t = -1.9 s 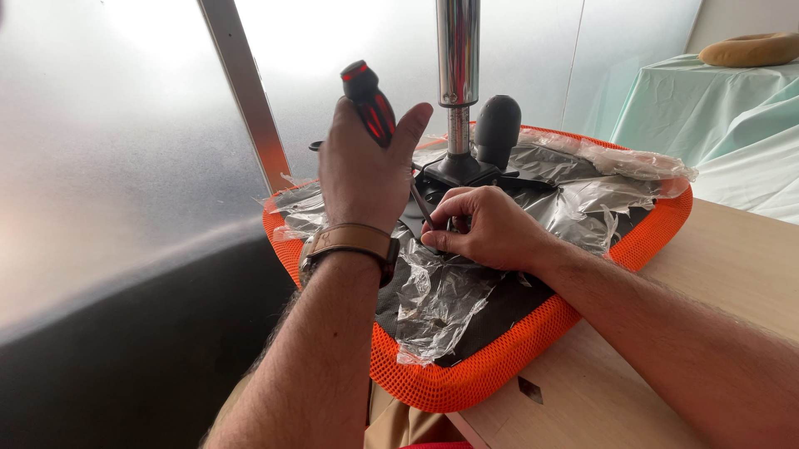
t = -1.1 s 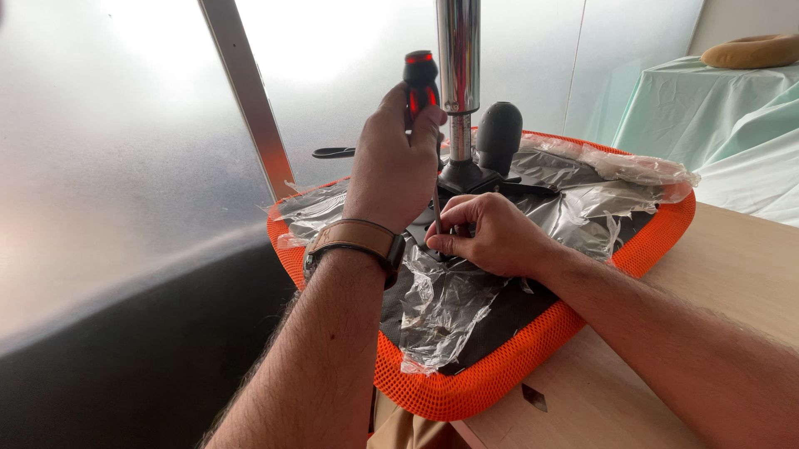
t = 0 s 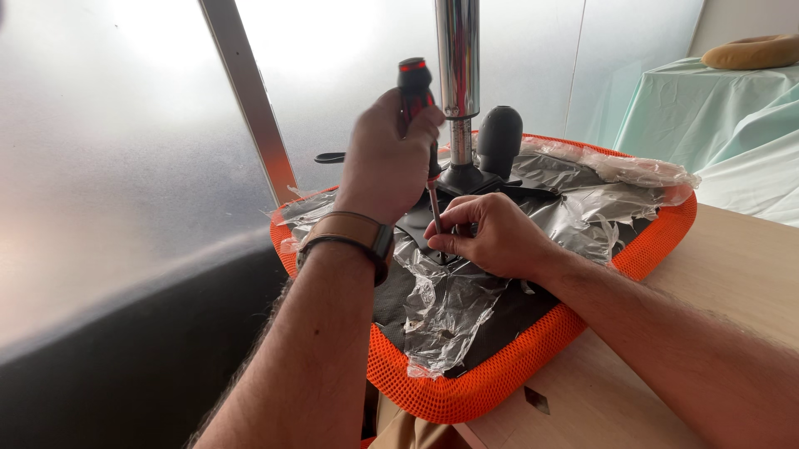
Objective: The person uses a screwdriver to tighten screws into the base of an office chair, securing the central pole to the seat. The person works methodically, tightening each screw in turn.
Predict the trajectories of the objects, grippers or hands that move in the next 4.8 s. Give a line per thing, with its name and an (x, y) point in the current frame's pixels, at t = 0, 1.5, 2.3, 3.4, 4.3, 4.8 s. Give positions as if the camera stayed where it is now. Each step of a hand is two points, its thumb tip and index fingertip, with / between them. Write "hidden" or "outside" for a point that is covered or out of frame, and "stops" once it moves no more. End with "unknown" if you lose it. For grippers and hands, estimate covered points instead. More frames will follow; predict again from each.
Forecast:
red and black screwdriver: (428, 157) (419, 154) (416, 154) (427, 152) (416, 152) (404, 155)
left hand: (442, 108)/(436, 109) (422, 98)/(408, 93) (437, 112)/(413, 106) (443, 120)/(408, 87) (451, 111)/(401, 121) (439, 118)/(386, 128)
right hand: (431, 248)/(427, 240) (428, 251)/(427, 238) (426, 260)/(452, 248) (428, 260)/(457, 248) (429, 262)/(430, 241) (430, 258)/(431, 244)

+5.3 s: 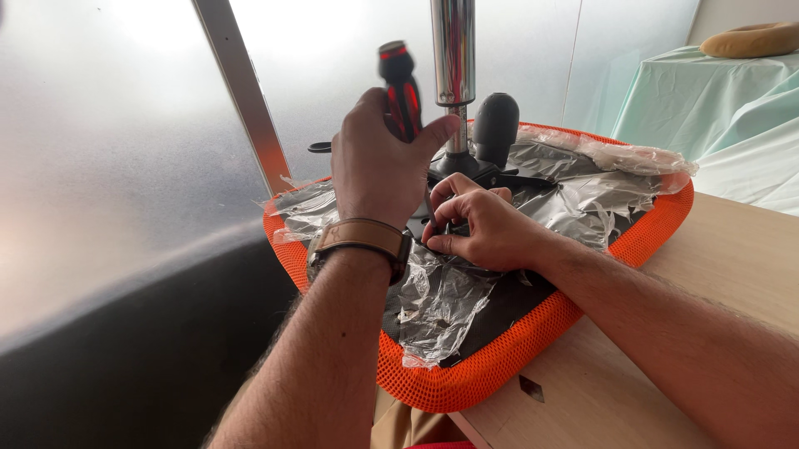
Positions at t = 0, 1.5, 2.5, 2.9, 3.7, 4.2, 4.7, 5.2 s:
red and black screwdriver: (413, 143) (368, 139) (360, 170) (361, 171) (365, 168) (363, 168) (362, 168) (351, 158)
left hand: (456, 125)/(408, 124) (395, 74)/(364, 103) (368, 111)/(344, 109) (372, 113)/(347, 109) (376, 115)/(351, 109) (374, 117)/(349, 109) (377, 118)/(349, 109) (348, 92)/(333, 91)
right hand: (429, 252)/(430, 245) (417, 250)/(424, 237) (469, 216)/(465, 202) (470, 236)/(464, 217) (494, 283)/(475, 256) (543, 235)/(545, 190) (565, 233)/(563, 189) (433, 314)/(423, 278)

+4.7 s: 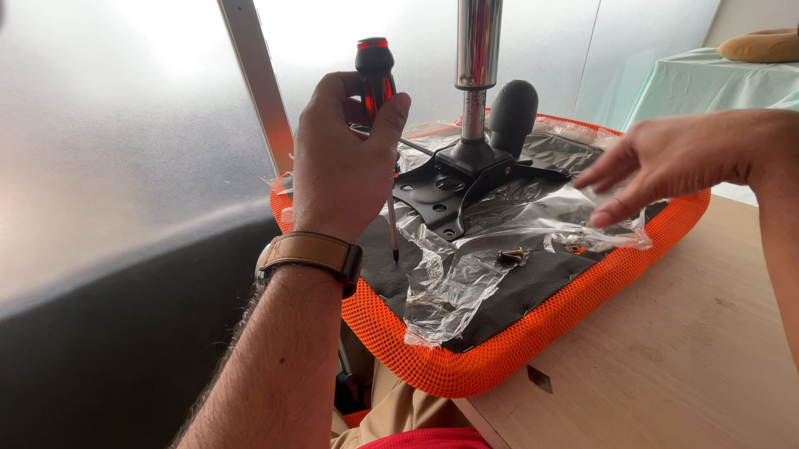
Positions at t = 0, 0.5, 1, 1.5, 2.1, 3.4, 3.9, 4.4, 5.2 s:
red and black screwdriver: (385, 151) (375, 139) (379, 142) (385, 144) (397, 160) (411, 176) (426, 189) (421, 186) (407, 188)
torn clear plastic wrap: (469, 271) (454, 285) (461, 308) (516, 323) (507, 305) (492, 322) stops
left hand: (404, 98)/(374, 88) (378, 69)/(361, 68) (386, 78)/(364, 70) (396, 82)/(376, 79) (411, 97)/(390, 87) (422, 117)/(424, 115) (446, 139)/(433, 119) (472, 141)/(415, 48) (415, 88)/(402, 59)
right hand: (585, 229)/(584, 185) (449, 303)/(438, 267) (452, 315)/(435, 301) (412, 356)/(454, 304) (451, 310)/(444, 296) (417, 297)/(421, 293) (421, 306)/(425, 300) (414, 310)/(421, 302) (408, 298)/(414, 299)

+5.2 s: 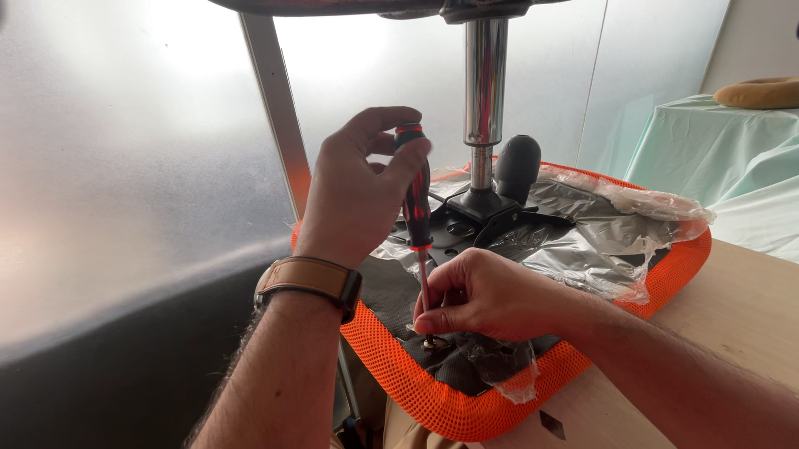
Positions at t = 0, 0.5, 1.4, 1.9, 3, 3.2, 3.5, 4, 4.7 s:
left hand: (427, 140)/(416, 113) (427, 146)/(415, 120) (450, 148)/(431, 121) (428, 143)/(434, 95) (441, 130)/(441, 110) (478, 131)/(447, 108) (446, 133)/(425, 94) (451, 129)/(424, 102) (438, 118)/(446, 96)
right hand: (417, 330)/(423, 331) (417, 333)/(417, 335) (418, 301)/(406, 300) (422, 295)/(413, 294) (423, 214)/(421, 184) (415, 226)/(423, 187) (417, 227)/(423, 180) (414, 237)/(415, 188) (425, 232)/(411, 188)

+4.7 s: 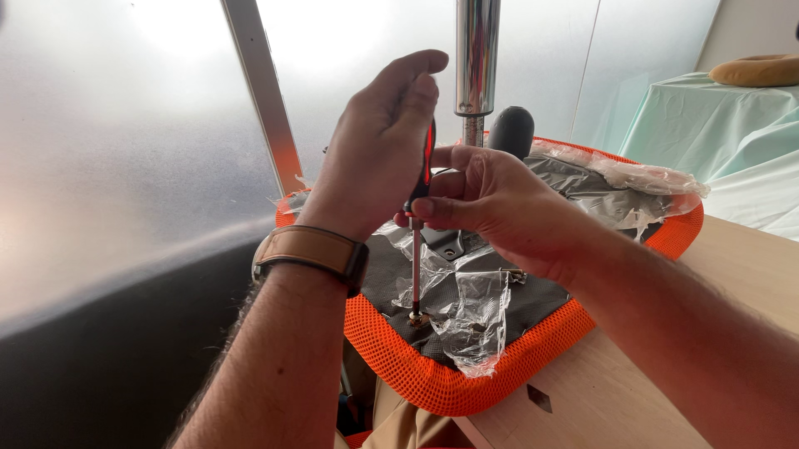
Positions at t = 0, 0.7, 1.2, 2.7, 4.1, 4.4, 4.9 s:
left hand: (430, 87)/(439, 64) (446, 111)/(420, 71) (449, 98)/(433, 68) (443, 111)/(413, 68) (460, 104)/(429, 63) (427, 79)/(433, 43) (436, 88)/(427, 43)
right hand: (417, 208)/(402, 165) (413, 204)/(408, 183) (410, 215)/(402, 196) (402, 200)/(408, 160) (396, 206)/(405, 173) (415, 187)/(398, 184) (415, 191)/(401, 177)

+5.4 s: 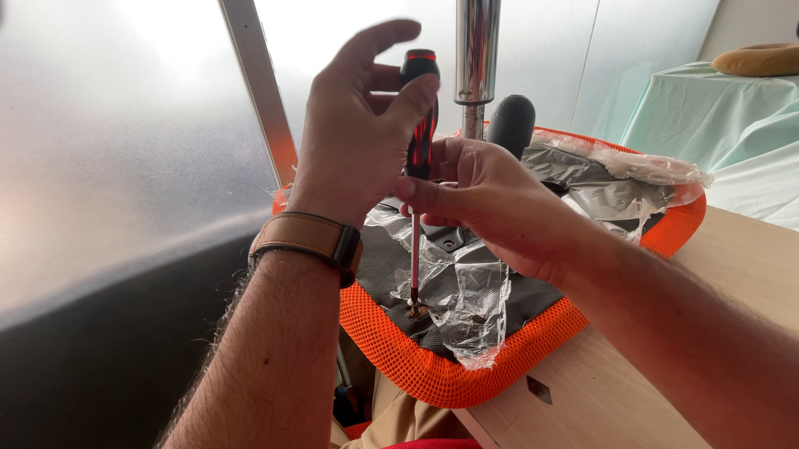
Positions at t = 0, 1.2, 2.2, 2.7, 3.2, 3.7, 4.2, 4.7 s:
left hand: (435, 79)/(416, 24) (452, 89)/(424, 44) (431, 66)/(431, 30) (420, 54)/(434, 15) (423, 58)/(433, 12) (422, 50)/(423, 3) (415, 69)/(428, 23) (418, 67)/(424, 18)
right hand: (408, 188)/(403, 175) (398, 195)/(413, 184) (401, 187)/(406, 143) (407, 181)/(416, 140) (408, 177)/(407, 142) (406, 181)/(402, 145) (409, 178)/(408, 139) (407, 180)/(399, 138)

